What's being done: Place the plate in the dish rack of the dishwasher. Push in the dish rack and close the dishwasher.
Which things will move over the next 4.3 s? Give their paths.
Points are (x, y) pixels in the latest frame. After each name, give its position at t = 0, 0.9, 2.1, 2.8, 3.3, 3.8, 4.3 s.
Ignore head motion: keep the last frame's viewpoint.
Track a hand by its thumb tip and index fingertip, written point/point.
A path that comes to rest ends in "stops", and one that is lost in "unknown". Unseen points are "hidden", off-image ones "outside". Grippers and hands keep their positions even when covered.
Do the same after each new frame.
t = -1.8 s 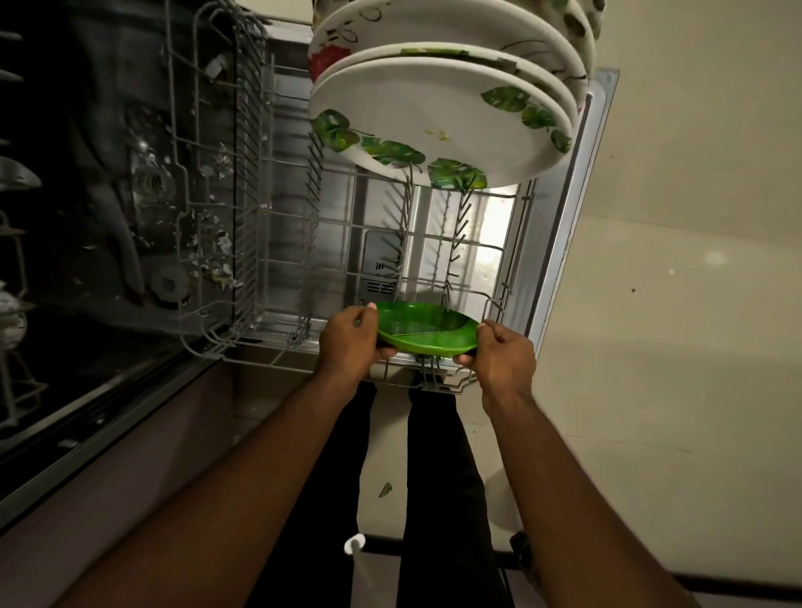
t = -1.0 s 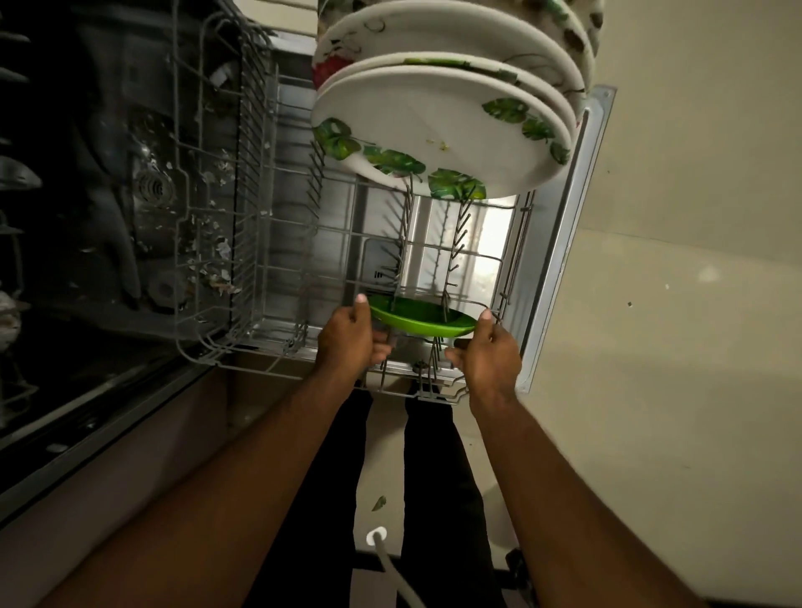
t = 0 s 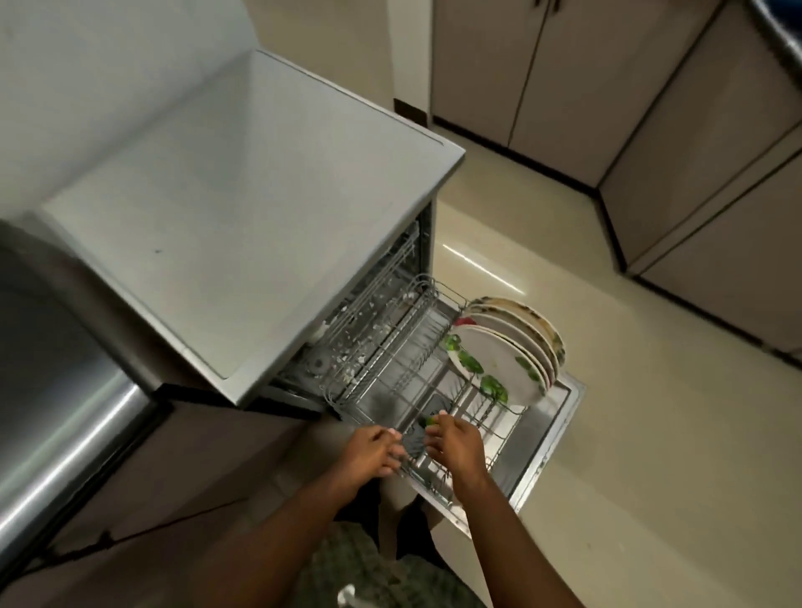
left hand: (390, 436)/(401, 444) (205, 604)/(229, 585) (468, 555)/(481, 542) (512, 546)/(521, 530) (572, 448)/(579, 434) (561, 500)/(561, 488) (523, 474)/(524, 467)
right hand: (441, 422)/(431, 430) (254, 536)/(242, 546) (477, 521)/(470, 536) (538, 511)/(528, 526) (594, 403)/(586, 416) (588, 395)/(584, 406) (551, 407)/(548, 414)

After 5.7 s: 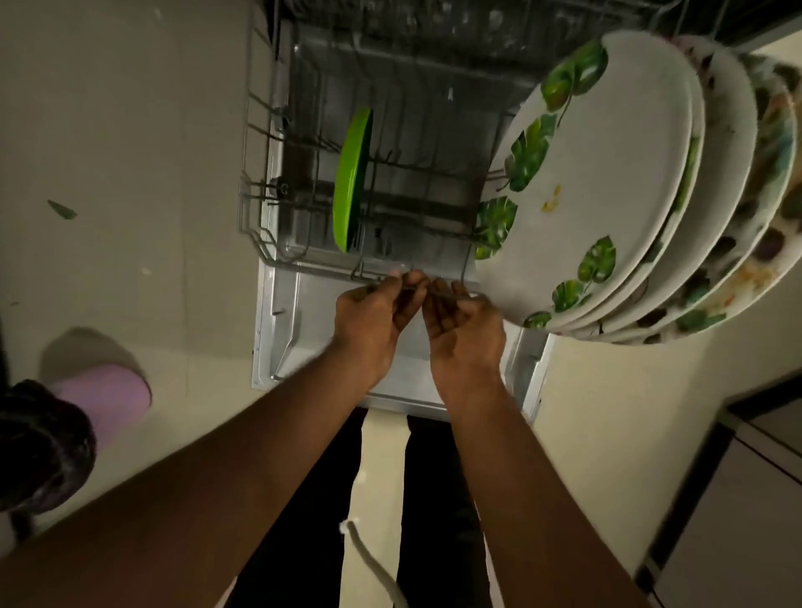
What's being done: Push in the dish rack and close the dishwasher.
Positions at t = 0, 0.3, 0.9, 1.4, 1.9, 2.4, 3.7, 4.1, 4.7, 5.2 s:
small green plate: (352, 179) (368, 61) (368, 53) hidden hidden hidden outside outside hidden hidden
lower wire dish rack: (426, 144) (435, 68) (430, 58) hidden hidden hidden outside outside outside hidden
silver dishwasher door: (414, 251) (414, 251) (414, 251) (414, 251) (414, 251) (414, 251) (425, 325) (509, 180) outside outside
left hand: (399, 277)/(415, 281) (422, 152)/(429, 166) (428, 112)/(435, 130) (350, 392)/(359, 401) (330, 479)/(340, 475) (327, 438)/(342, 439) (219, 553)/(272, 490) unknown
right hand: (450, 305)/(450, 284) (484, 176)/(476, 168) (496, 127)/(477, 137) (435, 370)/(415, 378) (415, 467)/(399, 473) (432, 451)/(410, 452) (547, 584)/(495, 526) unknown

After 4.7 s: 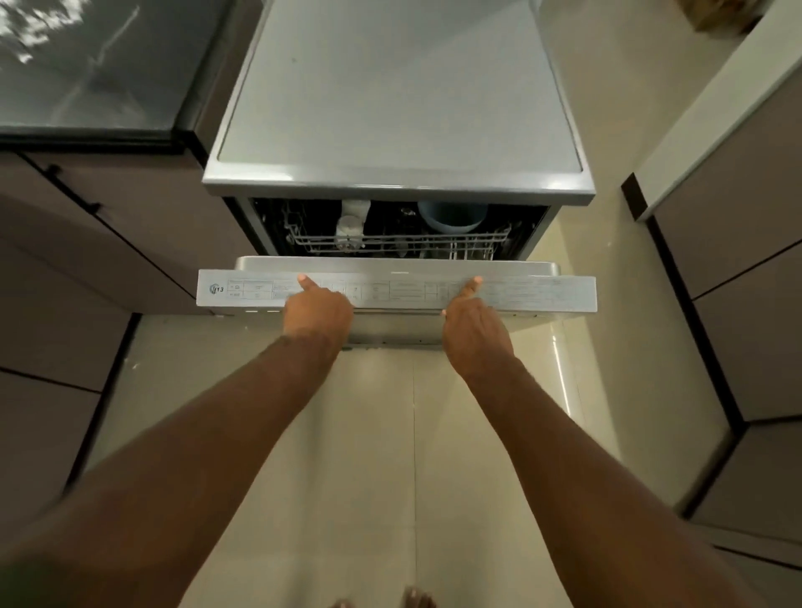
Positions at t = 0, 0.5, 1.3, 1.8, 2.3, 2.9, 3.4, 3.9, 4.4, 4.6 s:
silver dishwasher door: (399, 291) (394, 273) (404, 276) (408, 269) (404, 271) (402, 274) (395, 276) stops
left hand: (309, 316)/(325, 301) (315, 275)/(327, 251) (311, 266)/(297, 261) (334, 204)/(350, 140) (333, 187)/(349, 142) (343, 204)/(350, 180) (334, 205)/(348, 172) (376, 155)/(352, 144) (340, 116)/(326, 60) (328, 98)/(336, 57)
right hand: (454, 315)/(482, 272) (460, 278)/(482, 232) (453, 250)/(450, 234) (458, 265)/(472, 266) (457, 217)/(452, 219) (438, 195)/(427, 166) (445, 224)/(436, 187) (385, 158)/(416, 162) unknown

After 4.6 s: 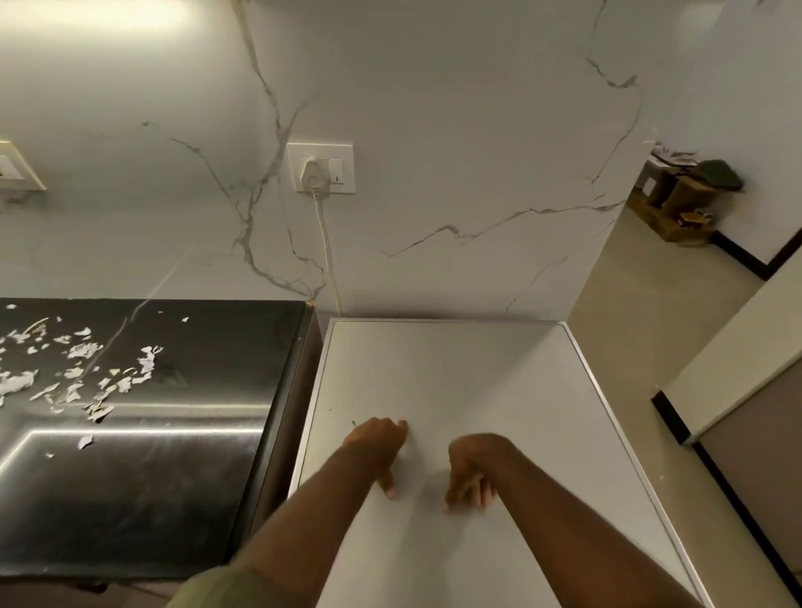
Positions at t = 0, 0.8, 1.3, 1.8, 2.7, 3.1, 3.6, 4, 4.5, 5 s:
left hand: (391, 492)/(394, 423) (399, 417)/(401, 404) (362, 246)/(356, 238) (386, 289)/(379, 273) (391, 532)/(398, 443) (388, 532)/(395, 451) (383, 600)/(381, 538) outside/(370, 587) outside/(384, 574) outside/(388, 564)
right hand: (449, 508)/(472, 501) (431, 419)/(447, 368) (433, 393)/(437, 370) (423, 412)/(446, 371) (439, 457)/(430, 440) (448, 531)/(442, 485) outside/(466, 542) outside/(516, 587) outside/(532, 559) outside/(534, 561)

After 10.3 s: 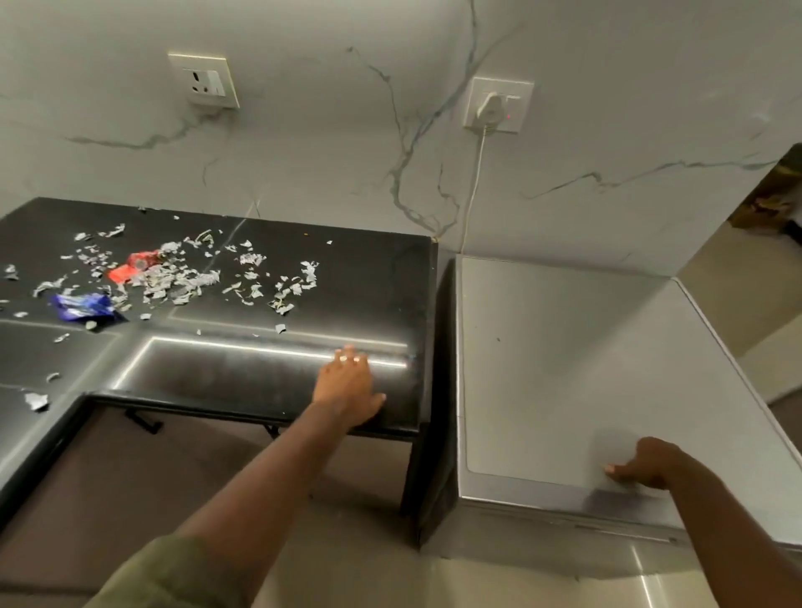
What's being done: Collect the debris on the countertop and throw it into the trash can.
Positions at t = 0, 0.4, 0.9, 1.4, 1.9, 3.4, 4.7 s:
blue wrapper: (84, 307) (84, 307) (84, 307) (84, 307) (84, 307) (185, 310) (226, 308)
red wrapper: (134, 266) (134, 266) (134, 266) (134, 266) (134, 266) (134, 266) (166, 251)
left hand: (386, 395)/(361, 356) (339, 400)/(288, 351) (275, 372)/(216, 333) (277, 367)/(210, 321) (207, 341)/(208, 311) (165, 300)/(169, 295) (160, 261)/(174, 252)
right hand: (601, 458)/(641, 451) (519, 405)/(536, 395) (326, 366)/(347, 346) (336, 364)/(346, 345) (277, 339)/(331, 348) (162, 310)/(153, 301) (211, 305)/(202, 306)

